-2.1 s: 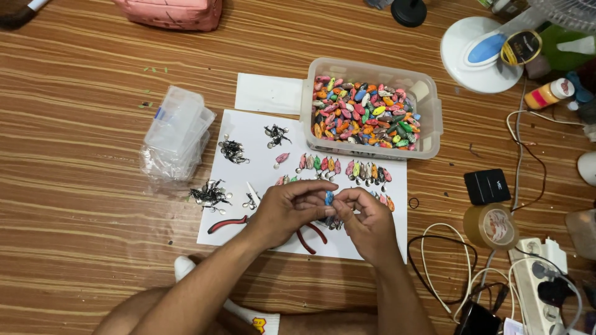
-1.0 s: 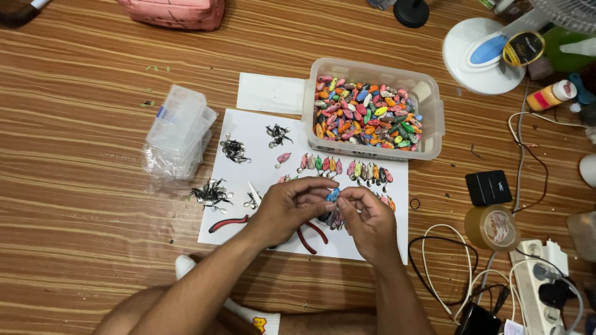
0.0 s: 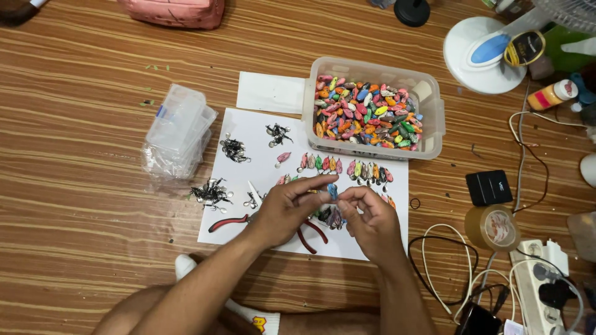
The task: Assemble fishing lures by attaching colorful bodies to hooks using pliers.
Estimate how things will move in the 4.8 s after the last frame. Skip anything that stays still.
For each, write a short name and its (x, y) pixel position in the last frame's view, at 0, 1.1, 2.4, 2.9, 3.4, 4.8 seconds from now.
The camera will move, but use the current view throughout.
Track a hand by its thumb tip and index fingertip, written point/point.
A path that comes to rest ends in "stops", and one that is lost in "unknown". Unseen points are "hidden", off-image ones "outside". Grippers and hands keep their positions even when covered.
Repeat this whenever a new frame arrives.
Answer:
blue fishing lure: (332, 192) (328, 193) (330, 193) (334, 198) (325, 211) (335, 202)
left hand: (322, 201)/(329, 179) (315, 187)/(325, 179) (322, 198)/(326, 184) (324, 203)/(326, 193) (316, 212)/(318, 209) (328, 209)/(332, 198)
right hand: (342, 204)/(340, 200) (328, 206)/(335, 200) (338, 203)/(333, 194) (340, 200)/(337, 196) (326, 214)/(327, 215) (340, 207)/(340, 197)

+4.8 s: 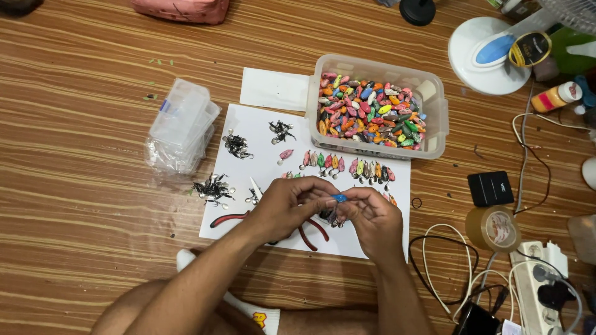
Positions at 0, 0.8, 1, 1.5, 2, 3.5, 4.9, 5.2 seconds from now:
left hand: (332, 205)/(336, 195) (330, 197)/(333, 193) (329, 194)/(332, 187) (331, 196)/(332, 192) (330, 194)/(335, 183) (333, 203)/(338, 181) (329, 201)/(331, 184) (330, 196)/(331, 182)

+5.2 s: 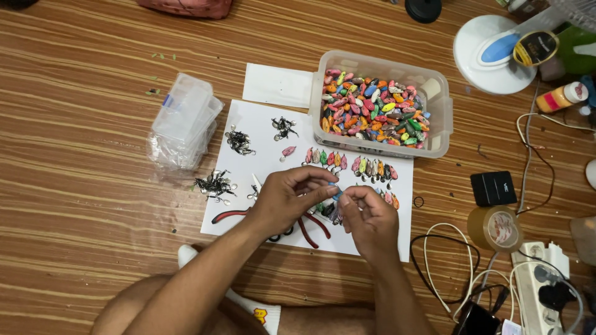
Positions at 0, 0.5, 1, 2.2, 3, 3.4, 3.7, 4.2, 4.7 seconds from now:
left hand: (333, 194)/(334, 180) (334, 200)/(335, 188) (326, 191)/(329, 178) (332, 195)/(333, 182) (332, 192)/(332, 179) (331, 191)/(332, 178) (329, 199)/(337, 184) (323, 195)/(338, 175) (316, 171)/(337, 172)
right hand: (345, 200)/(341, 199) (334, 209)/(337, 208) (332, 205)/(342, 194) (339, 199)/(335, 192) (334, 200)/(338, 188) (338, 201)/(343, 194) (340, 206)/(341, 201) (336, 204)/(347, 196) (332, 203)/(344, 189)

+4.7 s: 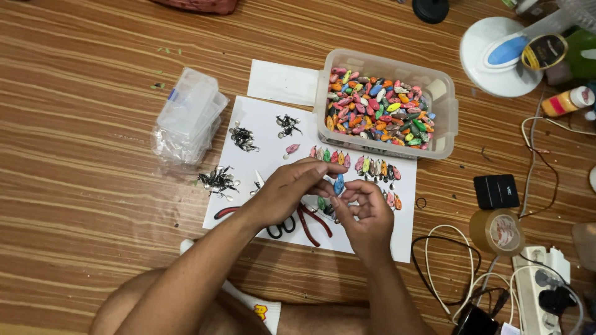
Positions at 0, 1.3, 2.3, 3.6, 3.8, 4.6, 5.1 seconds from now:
blue fishing lure: (339, 184) (313, 155) (330, 172) (316, 154) (314, 156) (330, 183) (334, 189)
black-handled scissors: (276, 221) (276, 221) (355, 201) (334, 216) (334, 218) (344, 207) (345, 207)
left hand: (320, 167)/(341, 169) (317, 165)/(315, 144) (323, 175)/(327, 157) (307, 161)/(320, 145) (307, 163)/(320, 147) (323, 193)/(330, 174) (325, 199)/(326, 185)
right hand: (335, 200)/(347, 187) (293, 215)/(298, 206) (348, 208)/(340, 198) (346, 251)/(329, 243) (348, 253)/(331, 247) (345, 246)/(364, 222) (345, 246)/(367, 221)

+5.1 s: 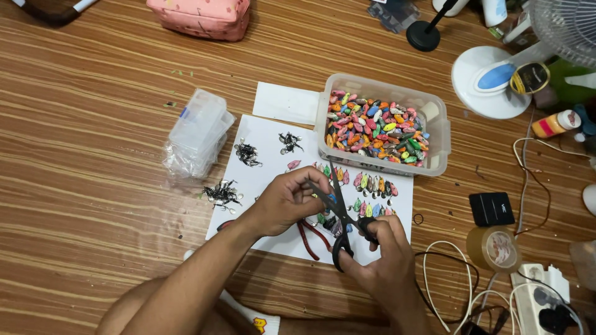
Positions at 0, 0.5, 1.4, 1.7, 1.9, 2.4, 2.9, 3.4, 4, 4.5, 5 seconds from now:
blue fishing lure: (332, 198) (332, 203) (331, 204) (332, 207) (332, 207) (329, 213) (329, 208) (335, 200) stops
black-handled scissors: (343, 216) (343, 217) (340, 218) (342, 219) (341, 219) (339, 217) (340, 216) (369, 204) (381, 197) (374, 197) (376, 199)
left hand: (324, 208)/(325, 194) (324, 210)/(324, 197) (324, 211)/(324, 197) (325, 216)/(319, 203) (324, 215)/(319, 200) (326, 213)/(322, 201) (325, 211)/(310, 200) (331, 210)/(336, 194) (336, 209)/(334, 186) (334, 209)/(330, 187) (338, 208)/(336, 191)
right hand: (343, 255)/(364, 230) (345, 258)/(365, 241) (338, 257)/(366, 250) (341, 259)/(366, 238) (333, 257)/(366, 240) (330, 259)/(363, 247) (332, 256)/(361, 247) (364, 231)/(358, 227) (346, 205)/(371, 185) (341, 205)/(364, 186) (344, 205)/(365, 186)

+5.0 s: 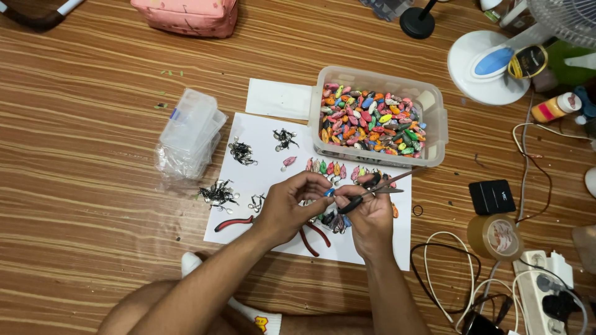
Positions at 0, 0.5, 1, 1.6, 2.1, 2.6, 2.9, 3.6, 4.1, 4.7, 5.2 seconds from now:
blue fishing lure: (330, 193) (334, 190) (335, 192) (334, 187) (336, 191) (339, 194) (339, 199) (332, 187) (312, 161) stops
black-handled scissors: (372, 192) (374, 189) (377, 184) (373, 180) (367, 182) (365, 178) (362, 175) (364, 196) (340, 217) (334, 218) (334, 217)
left hand: (333, 202)/(331, 186) (329, 204)/(331, 189) (329, 203)/(332, 189) (328, 196)/(332, 179) (329, 198)/(333, 183) (331, 202)/(334, 188) (333, 204)/(336, 194) (323, 193)/(333, 174) (303, 165)/(313, 148) (301, 165)/(312, 149) (304, 167)/(315, 155)
right hand: (339, 200)/(361, 179) (343, 199)/(362, 182) (339, 199)/(365, 180) (357, 201)/(359, 186) (353, 197)/(348, 197) (346, 198)/(344, 196) (343, 199)/(342, 199) (353, 223)/(346, 229) (352, 253)/(340, 255) (343, 254)/(336, 257) (342, 252)/(335, 257)

